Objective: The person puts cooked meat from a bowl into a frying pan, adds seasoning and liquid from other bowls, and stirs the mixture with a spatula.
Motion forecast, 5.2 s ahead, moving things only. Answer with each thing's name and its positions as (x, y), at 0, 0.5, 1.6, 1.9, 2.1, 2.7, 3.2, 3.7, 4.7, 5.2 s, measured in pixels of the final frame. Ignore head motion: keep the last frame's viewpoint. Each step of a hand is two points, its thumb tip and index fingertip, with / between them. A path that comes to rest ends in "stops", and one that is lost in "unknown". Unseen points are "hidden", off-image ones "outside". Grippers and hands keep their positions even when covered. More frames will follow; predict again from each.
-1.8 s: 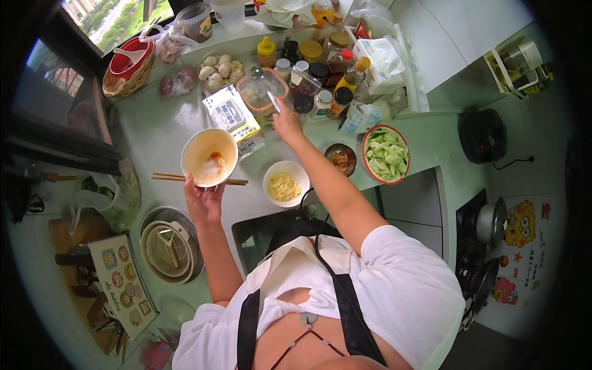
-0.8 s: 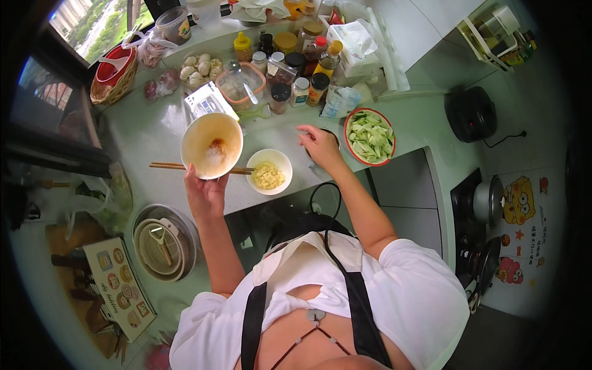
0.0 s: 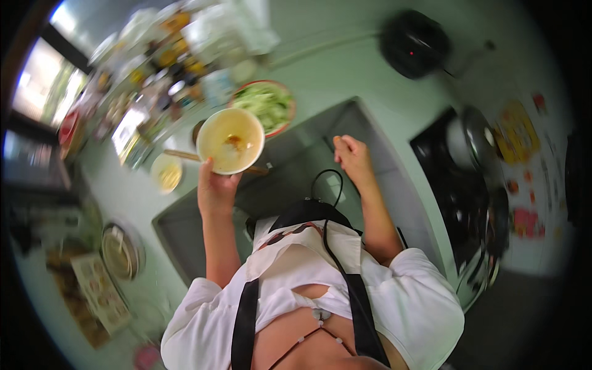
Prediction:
white sauce bowl: (230, 141) (379, 125) (260, 127) (219, 126) (196, 133) (186, 142) (176, 150) (183, 135) (233, 97) (351, 114)
pair of wooden chopsticks: (215, 162) (361, 129) (236, 144) (198, 147) (179, 157) (173, 169) (168, 177) (172, 161) (202, 110) (328, 116)
clear packet of brown seasoning: hidden hidden hidden hidden hidden hidden hidden hidden (305, 89) (428, 212)
left hand: (207, 160)/(212, 145) (361, 119)/(368, 113) (237, 141)/(244, 131) (198, 144)/(206, 135) (178, 154)/(184, 144) (171, 166)/(175, 156) (166, 173)/(170, 165) (171, 157)/(175, 150) (210, 109)/(220, 101) (332, 110)/(334, 106)
right hand: (334, 139)/(339, 154) (425, 190)/(419, 191) (312, 118)/(303, 117) (286, 96)/(280, 93) (264, 95)/(260, 93) (211, 76)/(213, 73) (208, 76)/(213, 78) (212, 75)/(210, 72) (318, 83)/(318, 75) (436, 215)/(439, 214)

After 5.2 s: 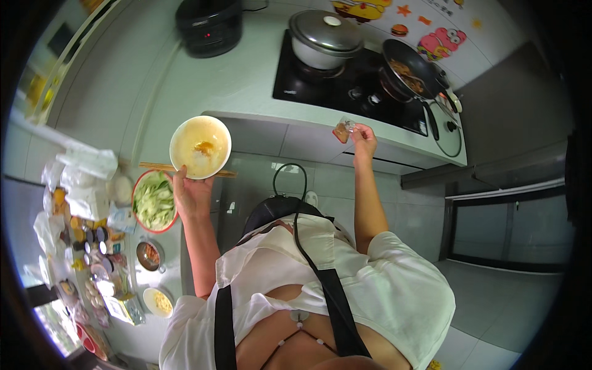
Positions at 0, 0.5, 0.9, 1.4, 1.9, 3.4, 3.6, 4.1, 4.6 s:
white sauce bowl: (200, 147) (293, 113) (308, 107) (310, 108) (325, 92) (371, 99) (366, 101) (314, 120) (203, 219)
pair of wooden chopsticks: (187, 170) (281, 131) (299, 124) (298, 123) (309, 100) (360, 107) (355, 110) (299, 137) (198, 255)
clear packet of brown seasoning: (343, 131) (362, 118) (357, 119) (359, 117) (413, 106) (427, 78) (434, 74) (425, 57) (267, 97)
left hand: (183, 167)/(185, 153) (283, 126)/(275, 117) (303, 119)/(292, 111) (303, 118)/(293, 111) (314, 99)/(308, 93) (368, 108)/(355, 100) (363, 111)/(349, 104) (308, 140)/(295, 129) (208, 248)/(196, 233)
right hand: (352, 128)/(353, 124) (368, 116)/(369, 114) (360, 117)/(361, 116) (355, 123)/(364, 116) (413, 114)/(419, 107) (432, 83)/(433, 75) (440, 81)/(440, 73) (428, 62)/(422, 54) (272, 102)/(261, 91)

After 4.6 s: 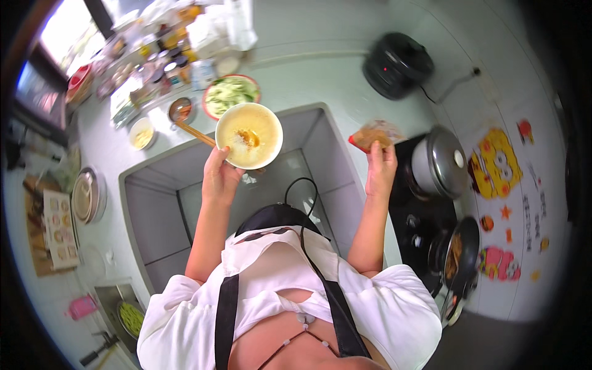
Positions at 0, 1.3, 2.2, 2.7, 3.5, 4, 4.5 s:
white sauce bowl: (249, 136) (147, 171) (160, 335) (134, 337) stops
pair of wooden chopsticks: (213, 144) (142, 198) (177, 346) (149, 348) stops
clear packet of brown seasoning: (375, 137) (254, 56) hidden hidden hidden hidden hidden
left hand: (225, 149)/(231, 136) (145, 195)/(145, 186) (172, 346)/(169, 340) (145, 347)/(143, 341) stops
right hand: (374, 142)/(375, 131) (256, 59)/(262, 54) (104, 266)/(104, 266) (107, 312)/(108, 307) (114, 314)/(114, 311) (115, 314)/(114, 310) (123, 307)/(124, 306)

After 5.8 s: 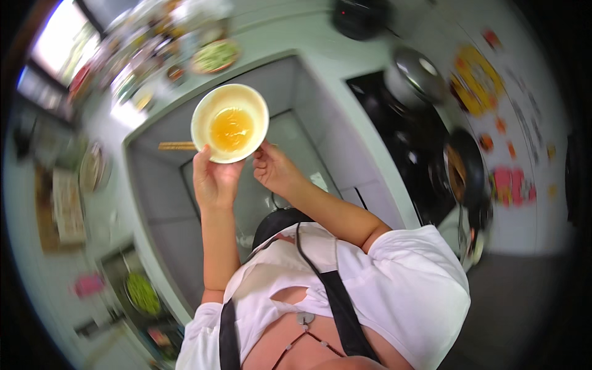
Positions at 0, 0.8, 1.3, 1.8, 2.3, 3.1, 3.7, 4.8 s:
white sauce bowl: (230, 123) (464, 124) (465, 147) (468, 140) (467, 138) (464, 146) (468, 141) (469, 150)
pair of wooden chopsticks: (208, 148) (475, 155) (486, 158) (482, 177) (476, 178) (481, 179) (480, 180) (485, 183)
left hand: (209, 143)/(215, 124) (459, 113)/(456, 115) (459, 134)/(459, 139) (462, 135)/(462, 128) (461, 138)/(461, 127) (461, 143)/(457, 134) (461, 143)/(461, 129) (465, 143)/(463, 141)
right hand: (266, 135)/(258, 142) (475, 187)/(474, 180) (496, 170)/(493, 166) (493, 183)/(489, 182) (485, 186)/(481, 183) (489, 187)/(485, 185) (484, 185)/(482, 181) (490, 191)/(487, 188)

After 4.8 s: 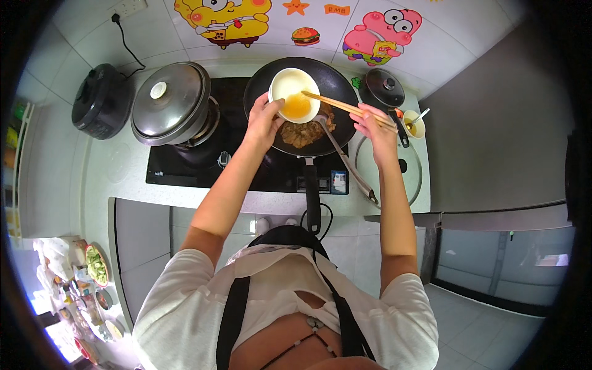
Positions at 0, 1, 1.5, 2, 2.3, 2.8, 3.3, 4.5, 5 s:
white sauce bowl: (294, 95) (298, 110) (304, 101) (309, 95) (299, 91) (289, 87) (282, 84) (296, 106) (297, 103)
pair of wooden chopsticks: (350, 108) (332, 125) (335, 121) (332, 126) (357, 119) (341, 128) (349, 112) (330, 121) (329, 122)
left hand: (280, 99)/(278, 92) (276, 91)/(294, 94) (284, 111)/(296, 97) (297, 105)/(296, 89) (289, 104)/(281, 77) (282, 102)/(272, 77) (275, 87)/(267, 75) (272, 87)/(286, 93) (276, 101)/(287, 97)
right hand: (365, 114)/(359, 108) (345, 122)/(332, 117) (350, 120)/(338, 113) (344, 128)/(334, 118) (365, 115)/(358, 111) (349, 124)/(343, 122) (362, 107)/(353, 108) (341, 118)/(328, 112) (342, 121)/(329, 114)

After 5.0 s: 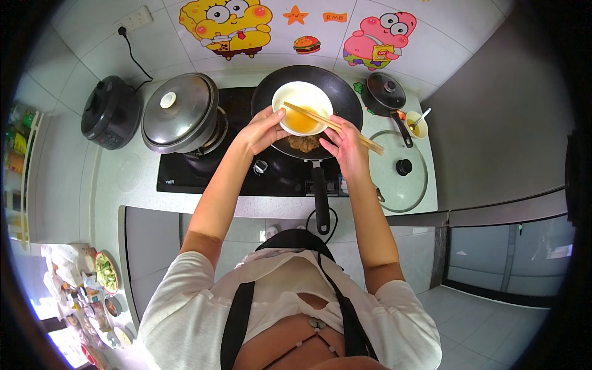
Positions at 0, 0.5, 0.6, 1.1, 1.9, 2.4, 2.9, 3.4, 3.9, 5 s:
white sauce bowl: (302, 108) (308, 101) (308, 100) (294, 105) (293, 100) (289, 105) (295, 96) (312, 101) (309, 96) (282, 97)
pair of wooden chopsticks: (334, 126) (335, 125) (341, 123) (361, 106) (356, 108) (353, 110) (354, 116) (375, 116) (370, 113) (350, 118)
left hand: (283, 107)/(293, 104) (293, 101)/(294, 92) (293, 99)/(291, 89) (286, 87)/(287, 91) (286, 90)/(285, 82) (287, 87)/(285, 89) (293, 86)/(289, 77) (312, 102)/(307, 76) (299, 101)/(302, 71) (273, 96)/(265, 84)
right hand: (346, 124)/(334, 118) (349, 123)/(336, 116) (352, 121)/(340, 115) (371, 102)/(363, 102) (367, 104)/(359, 103) (365, 105)/(356, 106) (366, 109)/(359, 109) (387, 111)/(380, 111) (382, 109)/(375, 106) (354, 115)/(349, 112)

